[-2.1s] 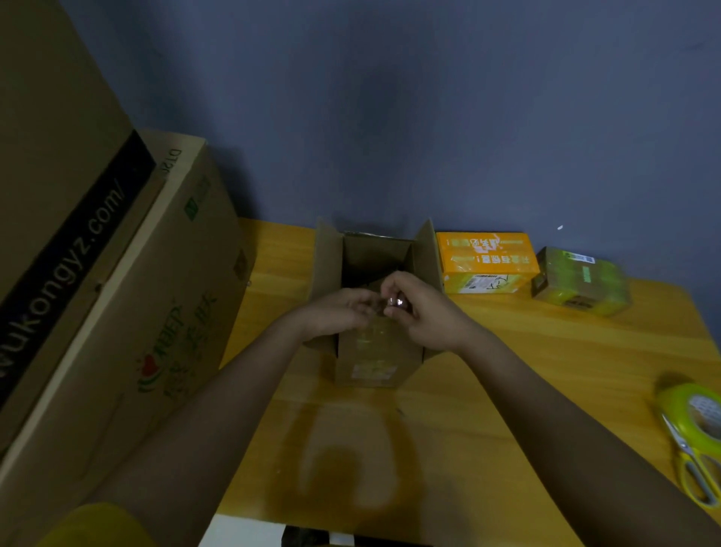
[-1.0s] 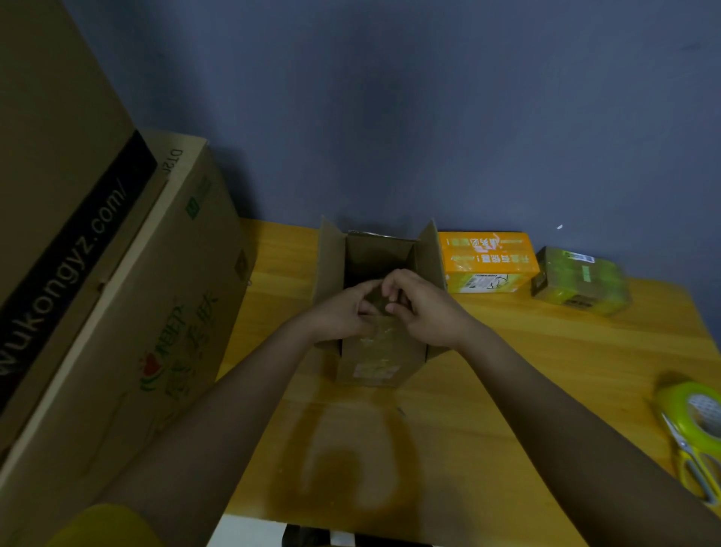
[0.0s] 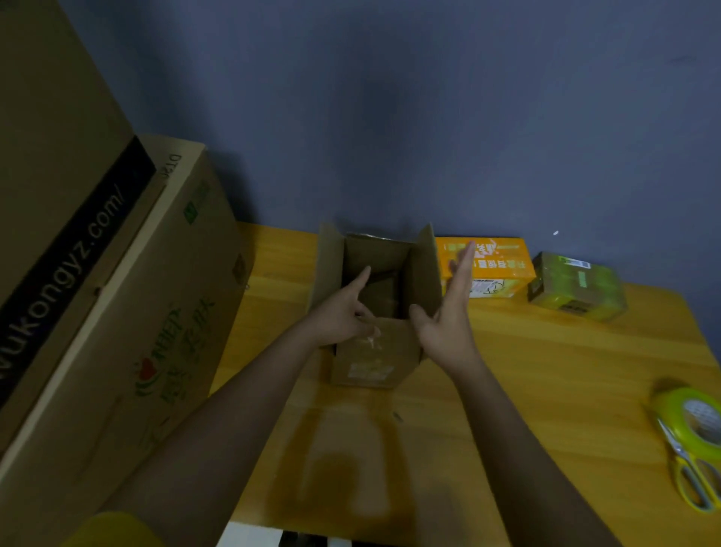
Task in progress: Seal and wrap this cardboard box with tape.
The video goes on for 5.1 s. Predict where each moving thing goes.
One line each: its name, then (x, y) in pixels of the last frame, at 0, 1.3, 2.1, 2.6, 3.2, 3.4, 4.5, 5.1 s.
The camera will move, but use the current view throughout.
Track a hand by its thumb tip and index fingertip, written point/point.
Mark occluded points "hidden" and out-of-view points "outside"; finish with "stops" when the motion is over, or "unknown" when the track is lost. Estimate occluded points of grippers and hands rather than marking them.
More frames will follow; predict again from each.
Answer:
left hand: (385, 334)/(368, 264) (379, 329)/(345, 267) (362, 363)/(384, 327) (373, 353)/(382, 334) (385, 333)/(380, 338) (372, 352)/(369, 351) (375, 344)/(364, 350) (354, 320)/(355, 301)
right hand: (406, 305)/(463, 243) (385, 340)/(414, 275) (396, 337)/(396, 332) (396, 339)/(398, 331) (395, 343)/(402, 341) (392, 343)/(402, 342) (380, 345)/(401, 345) (394, 301)/(387, 271)

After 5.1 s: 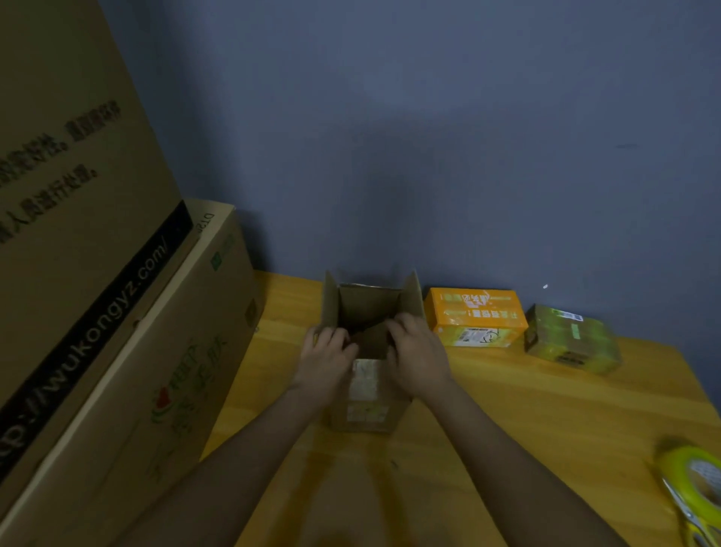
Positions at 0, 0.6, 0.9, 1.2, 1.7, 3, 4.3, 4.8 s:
small brown cardboard box: (370, 353) (379, 357) (390, 353) (385, 356) (369, 357) (366, 355) (362, 361) (362, 361)
yellow packing tape roll: (693, 483) (693, 483) (693, 483) (693, 483) (693, 483) (693, 483) (692, 480) (684, 470)
yellow-handled scissors: (693, 520) (693, 520) (693, 520) (693, 520) (693, 520) (693, 520) outside (690, 538)
left hand: (353, 361)/(354, 343) (342, 359)/(338, 298) (382, 351)/(369, 316) (371, 357)/(373, 332) (363, 337)/(369, 330) (401, 335)/(405, 309) (701, 521)/(701, 539) (680, 521)/(668, 529)
right hand: (389, 343)/(383, 316) (373, 338)/(381, 312) (398, 328)/(386, 304) (437, 324)/(439, 311) (375, 350)/(382, 321) (434, 375)/(447, 345) (708, 517)/(699, 482) (706, 506)/(696, 490)

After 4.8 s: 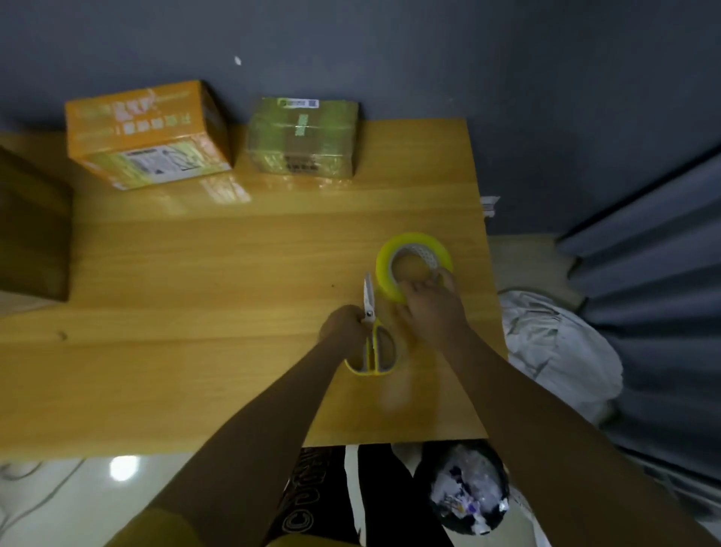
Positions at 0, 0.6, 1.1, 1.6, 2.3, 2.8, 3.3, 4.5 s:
small brown cardboard box: (30, 231) (30, 231) (30, 231) (30, 231) (30, 231) (30, 231) (11, 220) (75, 257)
yellow packing tape roll: (413, 266) (422, 258) (406, 263) (293, 233) outside outside outside outside
yellow-handled scissors: (371, 334) (347, 330) (340, 312) stops
left hand: (368, 320)/(362, 330) (346, 305)/(329, 284) (370, 237)/(380, 240) (151, 177)/(173, 179) outside outside outside outside
right hand: (398, 300)/(403, 285) (404, 283)/(409, 264) (405, 280)/(406, 262) (251, 203)/(289, 189) outside outside outside outside

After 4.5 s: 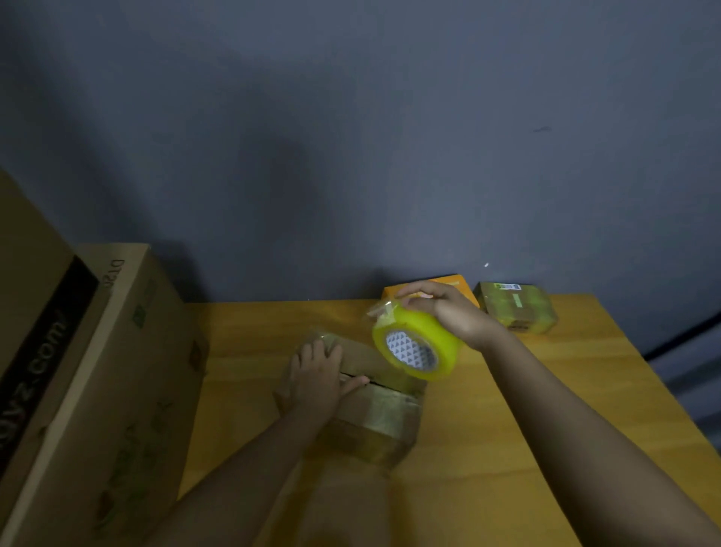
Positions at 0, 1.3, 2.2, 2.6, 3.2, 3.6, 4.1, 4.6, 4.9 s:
small brown cardboard box: (355, 400) (370, 405) stops
yellow packing tape roll: (415, 343) (406, 368) (386, 379) (374, 377) (353, 371) stops
left hand: (366, 381)/(333, 362) (325, 374)/(316, 350) (317, 353)/(316, 371) (300, 365)/(300, 383) (297, 373)/(301, 387) (301, 370)/(310, 381) (289, 364)/(291, 361) (301, 369)/(304, 376) (307, 363)/(308, 367)
right hand: (403, 300)/(394, 297) (370, 343)/(363, 343) (344, 354)/(338, 352) (369, 347)/(382, 364) (326, 341)/(345, 352) (321, 343)/(342, 343) (322, 341)/(341, 347) (321, 339)/(344, 343) (322, 340)/(347, 346)

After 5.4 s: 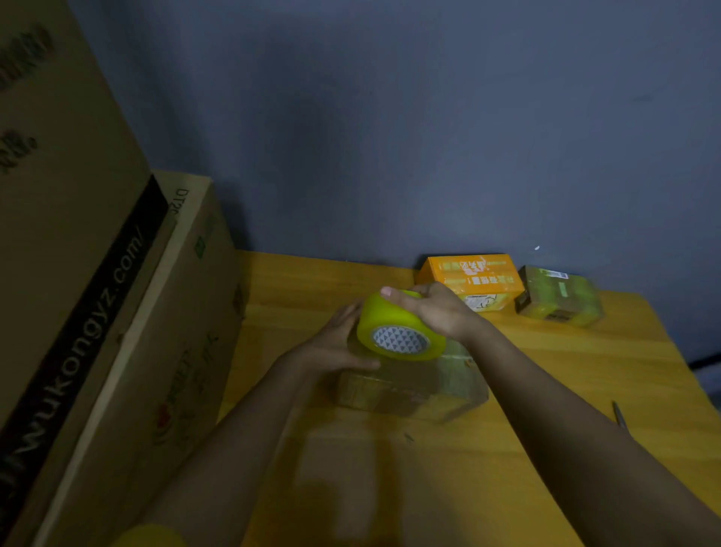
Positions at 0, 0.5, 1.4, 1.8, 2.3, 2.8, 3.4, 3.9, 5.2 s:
small brown cardboard box: (408, 370) (410, 365) (414, 364) (412, 363) (410, 362) (396, 361) (388, 345) (377, 335) (363, 342)
yellow packing tape roll: (401, 327) (484, 346) (554, 378) (544, 373) (526, 377) (524, 378) (506, 394) (501, 409) (541, 413)
yellow-handled scissors: (621, 418) (621, 418) (621, 418) (621, 418) (621, 418) (621, 418) (621, 418) (621, 418) (577, 394)
left hand: (377, 363)/(371, 300) (384, 364)/(369, 304) (410, 378)/(389, 306) (411, 381)/(389, 308) (398, 331)/(384, 305) (452, 337)/(437, 306) (500, 346)/(472, 307) (485, 353)/(468, 308) (533, 395)/(512, 398)
right hand: (382, 289)/(388, 308) (435, 318)/(464, 319) (502, 344)/(544, 356) (492, 346)/(538, 356) (482, 349)/(521, 363) (482, 352)/(523, 362) (514, 372)/(501, 384) (504, 382)/(505, 384) (578, 400)/(585, 411)

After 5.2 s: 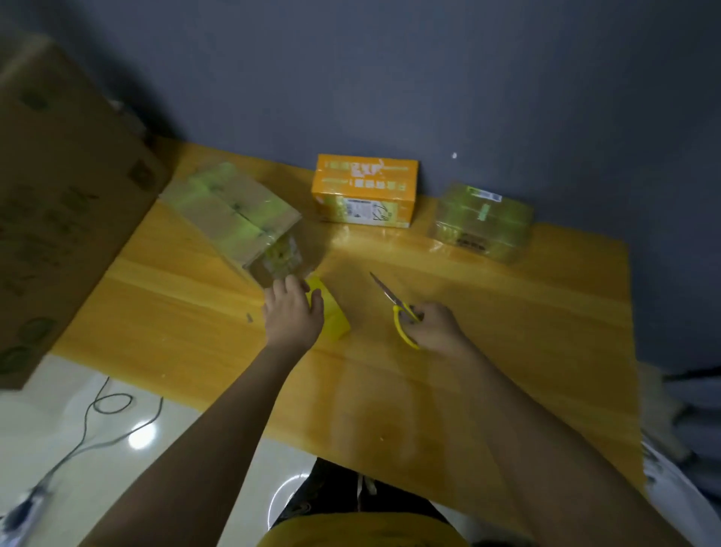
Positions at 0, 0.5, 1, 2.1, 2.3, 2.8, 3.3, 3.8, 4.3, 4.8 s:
small brown cardboard box: (239, 226) (239, 226) (239, 226) (239, 226) (239, 226) (239, 226) (239, 226) (239, 226) (239, 226) (263, 237)
yellow packing tape roll: (327, 309) (316, 303) (318, 305) (322, 315) (324, 318) (428, 325) (561, 396) (554, 410) (532, 404) (532, 404)
yellow-handled scissors: (402, 310) (354, 253) (326, 253) (377, 292) (398, 302) stops
left hand: (314, 288)/(300, 289) (324, 303)/(291, 282) (330, 313)/(282, 281) (337, 331)/(293, 282) (336, 323)/(304, 290) (396, 284)/(394, 290) (477, 351)/(465, 356) (459, 350)/(444, 341) (282, 205)/(285, 211) (251, 188)/(268, 180)
right hand: (401, 316)/(410, 331) (343, 278)/(363, 248) (326, 277)/(339, 254) (374, 296)/(380, 292) (329, 298)/(325, 307) (423, 319)/(427, 320) (508, 385)/(534, 371) (492, 392)/(512, 374) (319, 249)/(323, 240) (299, 253)/(288, 258)

